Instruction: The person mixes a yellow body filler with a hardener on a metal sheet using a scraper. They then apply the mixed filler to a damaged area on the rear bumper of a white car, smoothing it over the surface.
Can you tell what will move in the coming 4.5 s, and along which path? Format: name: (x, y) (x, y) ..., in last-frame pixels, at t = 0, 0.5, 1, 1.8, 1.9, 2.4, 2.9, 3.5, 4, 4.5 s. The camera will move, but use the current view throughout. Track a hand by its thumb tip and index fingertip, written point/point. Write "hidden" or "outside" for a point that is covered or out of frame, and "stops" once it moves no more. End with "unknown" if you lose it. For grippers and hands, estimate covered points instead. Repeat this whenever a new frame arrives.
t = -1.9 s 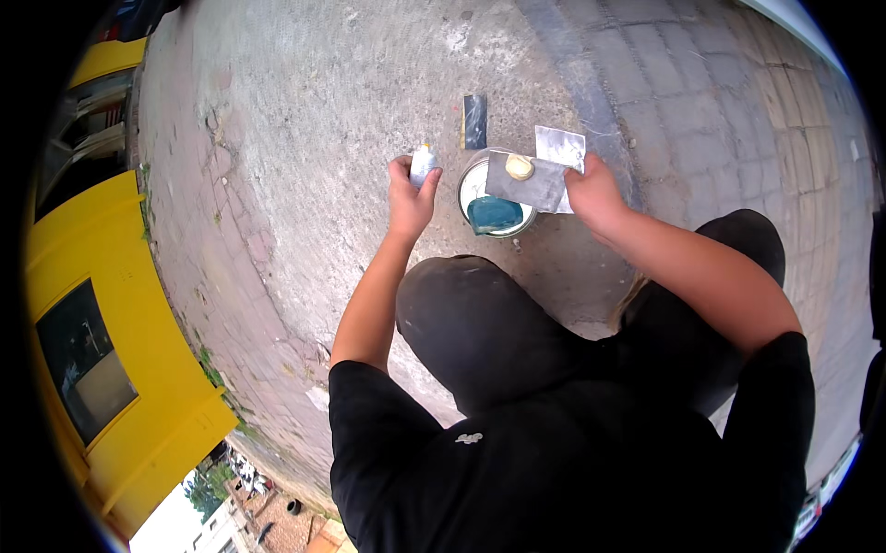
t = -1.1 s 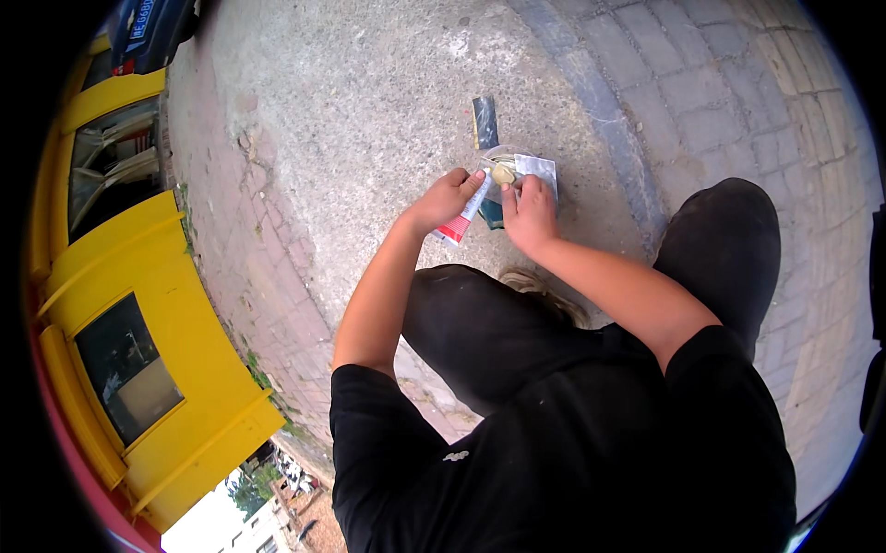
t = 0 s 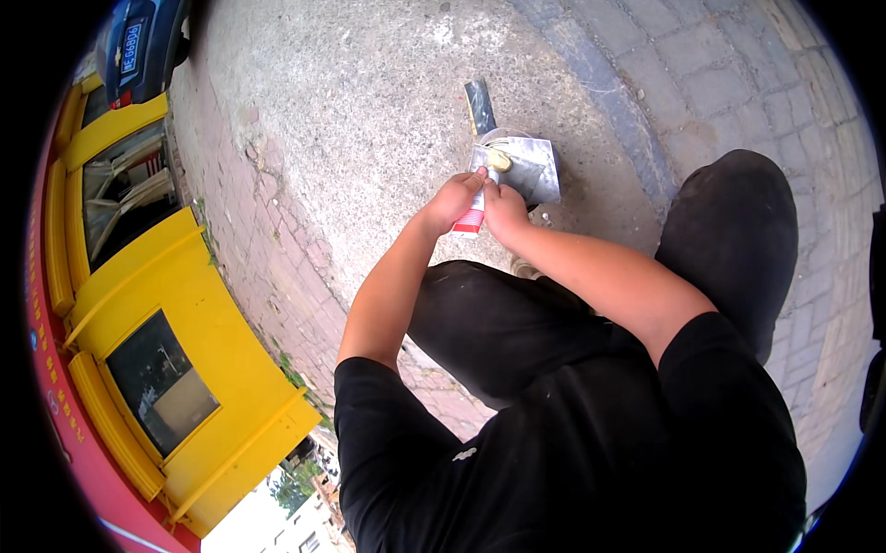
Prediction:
white and red hardener tube: (475, 207) (473, 207) (471, 207) (467, 208) (467, 208) (458, 213) (427, 213) (298, 281) stops
metal mixing sheet with filler: (515, 170) (515, 170) (515, 170) (515, 170) (515, 170) (515, 170) (509, 165) (470, 111) (426, 112) (359, 134)
metal scraper blade: (539, 153) (539, 153) (539, 153) (539, 153) (539, 153) (539, 153) (536, 146) (480, 59) (505, 9) outside

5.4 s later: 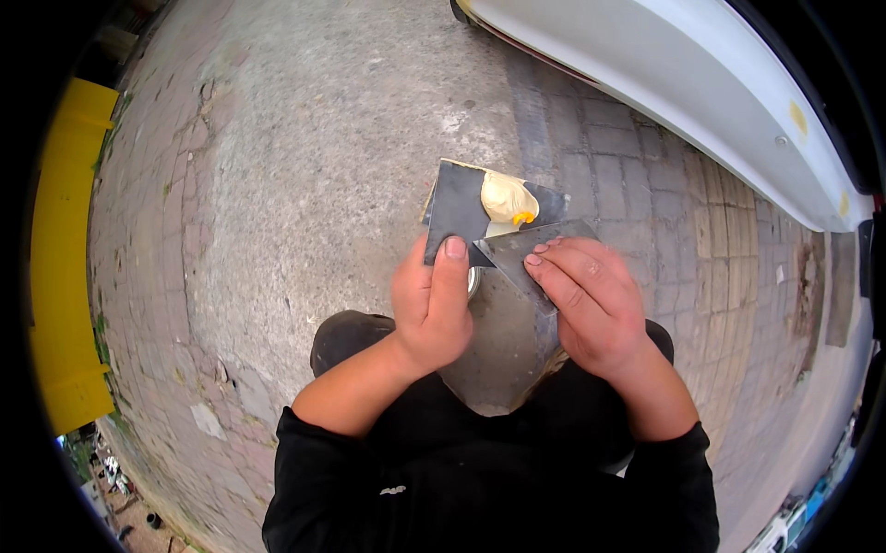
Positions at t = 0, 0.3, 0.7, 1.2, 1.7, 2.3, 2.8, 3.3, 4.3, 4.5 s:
metal mixing sheet with filler: (485, 212) (489, 210) (494, 215) (497, 225) (496, 227) (500, 240) (486, 233) (509, 323) (531, 264) (549, 259)
metal scraper blade: (533, 253) (534, 252) (550, 237) (554, 238) (548, 241) (552, 237) (553, 289) (563, 376) (579, 244) (583, 243)
left hand: (452, 247)/(471, 256) (455, 245)/(475, 253) (461, 248)/(477, 250) (469, 263)/(484, 252) (471, 269)/(482, 256) (470, 277)/(481, 251) (440, 259)/(461, 246) (451, 273)/(515, 253) (521, 299)/(524, 255) (534, 304)/(540, 268)
right hand: (559, 293)/(547, 257) (564, 286)/(549, 254) (569, 278)/(556, 244) (575, 275)/(568, 242) (572, 279)/(565, 242) (571, 277)/(566, 242) (566, 318)/(553, 304) (558, 384)/(558, 397) (584, 243)/(569, 220) (591, 241)/(576, 219)

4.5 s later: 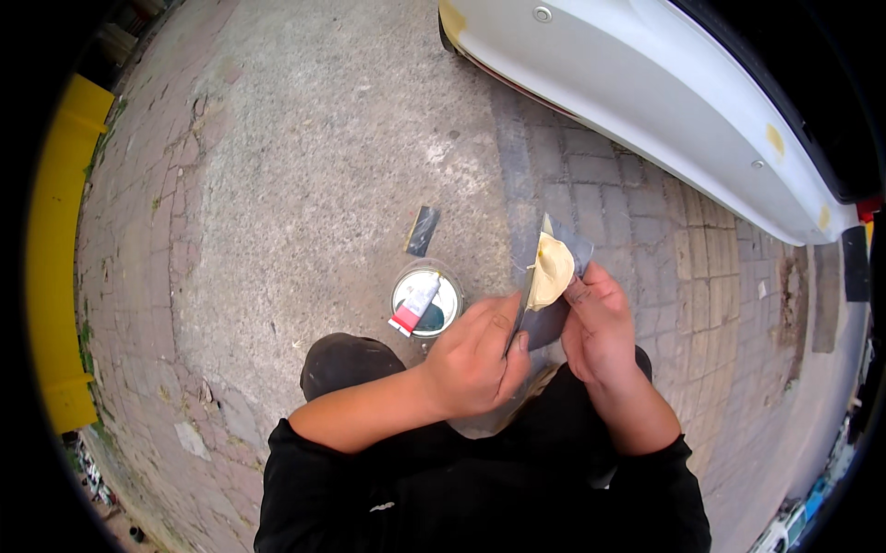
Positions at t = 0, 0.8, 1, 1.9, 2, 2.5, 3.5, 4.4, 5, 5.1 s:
metal mixing sheet with filler: (527, 293) (558, 334) (546, 343) (472, 247) (469, 248) (469, 254) (476, 264) (477, 263) (472, 268) (468, 267)
metal scraper blade: (561, 276) (640, 411) (613, 367) (522, 285) (535, 275) (532, 274) (535, 268) (530, 268) (527, 299) (532, 310)
left hand: (514, 335)/(519, 302) (505, 306)/(546, 276) (500, 320)/(546, 281) (439, 286)/(461, 292) (437, 289)/(457, 293) (442, 289)/(463, 277) (452, 298)/(468, 284) (457, 300)/(471, 293) (440, 301)/(460, 290) (437, 296)/(459, 277)
right hand: (568, 275)/(554, 254) (589, 337)/(565, 293) (545, 349)/(558, 306) (541, 318)/(531, 286) (546, 314)/(536, 279) (545, 314)/(537, 276) (548, 311)/(544, 274) (552, 304)/(552, 266) (543, 341)/(538, 304) (547, 346)/(537, 321)

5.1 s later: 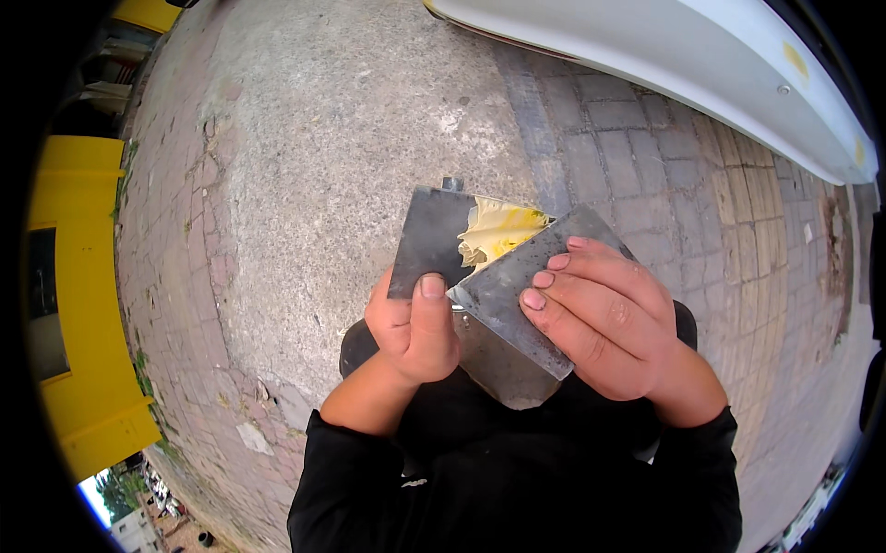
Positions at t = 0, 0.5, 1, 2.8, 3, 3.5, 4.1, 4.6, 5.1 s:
metal mixing sheet with filler: (458, 242) (497, 305) (451, 305) (544, 322) (534, 343) (556, 299) (529, 264) (556, 282) (560, 250)
metal scraper blade: (529, 283) (542, 385) (570, 275) (640, 412) (637, 337) (601, 165) (620, 202) (627, 168) (629, 223)
left hand: (427, 278)/(451, 254) (430, 285)/(494, 246) (354, 254)/(418, 229) (498, 289)/(544, 251) (474, 317)/(528, 276) (497, 256)/(544, 244) (465, 231)/(508, 218) (494, 245)/(534, 235) (492, 237)/(539, 221)
right hand: (553, 322)/(531, 297) (544, 397)/(530, 420) (592, 289)/(590, 263) (585, 329)/(569, 275) (543, 325)/(523, 276) (609, 201)/(591, 162) (616, 222)/(607, 191) (633, 186)/(621, 166) (601, 272)/(587, 219)

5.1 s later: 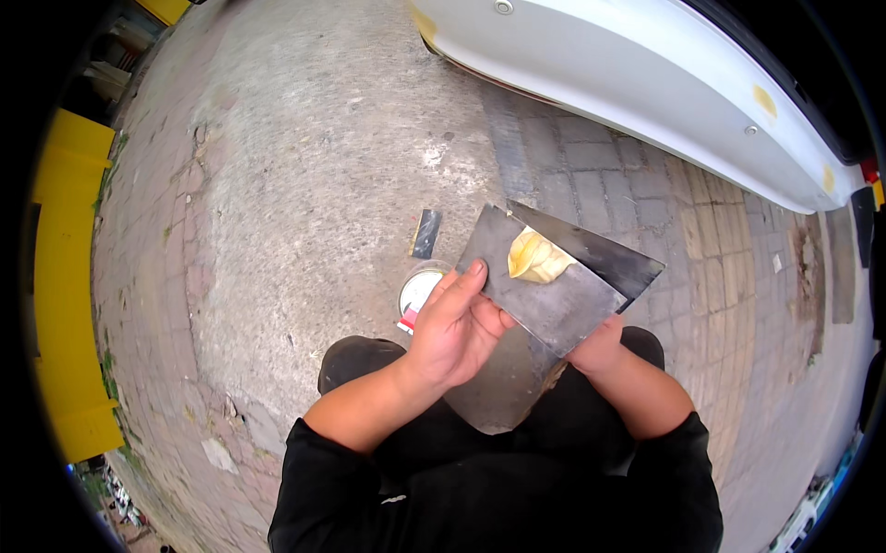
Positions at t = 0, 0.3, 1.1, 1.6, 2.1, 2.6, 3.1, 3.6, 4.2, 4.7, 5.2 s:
metal mixing sheet with filler: (536, 276) (535, 289) (492, 250) (468, 247) (464, 242) (462, 243) (458, 246) (459, 254) (465, 268) (465, 273) (448, 262)
metal scraper blade: (598, 254) (594, 278) (623, 207) (528, 280) (512, 275) (515, 269) (511, 268) (512, 268) (512, 264) (524, 263) (518, 306)
left hand: (476, 263)/(518, 250) (475, 266)/(516, 249) (418, 251)/(460, 225) (435, 283)/(456, 264) (436, 284)/(450, 268) (432, 280)/(452, 264) (429, 284)/(446, 260) (431, 289)/(446, 270) (438, 299)/(453, 276) (437, 305)/(449, 294) (412, 289)/(428, 255)
right hand: (572, 298)/(560, 251) (588, 279)/(540, 238) (617, 229)/(623, 210) (557, 318)/(545, 284) (538, 313)/(528, 278) (540, 303)/(532, 270) (540, 301)/(528, 270) (540, 301)/(529, 269) (539, 305)/(527, 271) (553, 298)/(543, 265) (533, 338)/(519, 320)

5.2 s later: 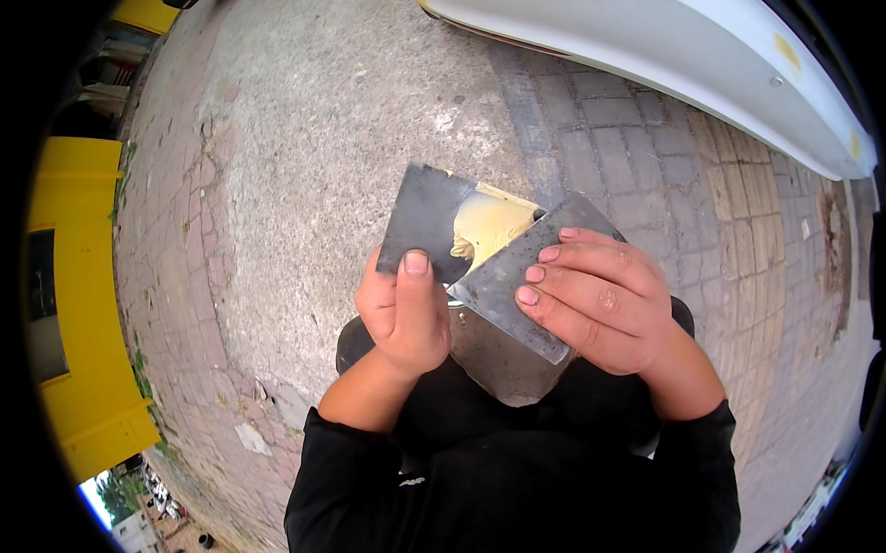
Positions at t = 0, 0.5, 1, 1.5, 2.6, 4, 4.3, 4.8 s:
metal mixing sheet with filler: (451, 228) (490, 290) (440, 215) (491, 240) (554, 264) (468, 212) stops
metal scraper blade: (530, 274) (545, 350) (621, 187) (559, 221) (686, 296) (527, 248) (519, 242) (510, 243)
left hand: (413, 260)/(429, 221) (428, 259)/(483, 229) (350, 230)/(387, 183) (482, 291)/(472, 239) (498, 258)/(534, 223) (430, 259)/(450, 239) stops
right hand: (549, 309)/(531, 290) (547, 365)/(539, 382) (633, 223)/(638, 176) (572, 224)/(558, 202) (638, 303)/(636, 216) (561, 280)/(540, 251) (556, 280)/(538, 248) (547, 280)/(527, 248)

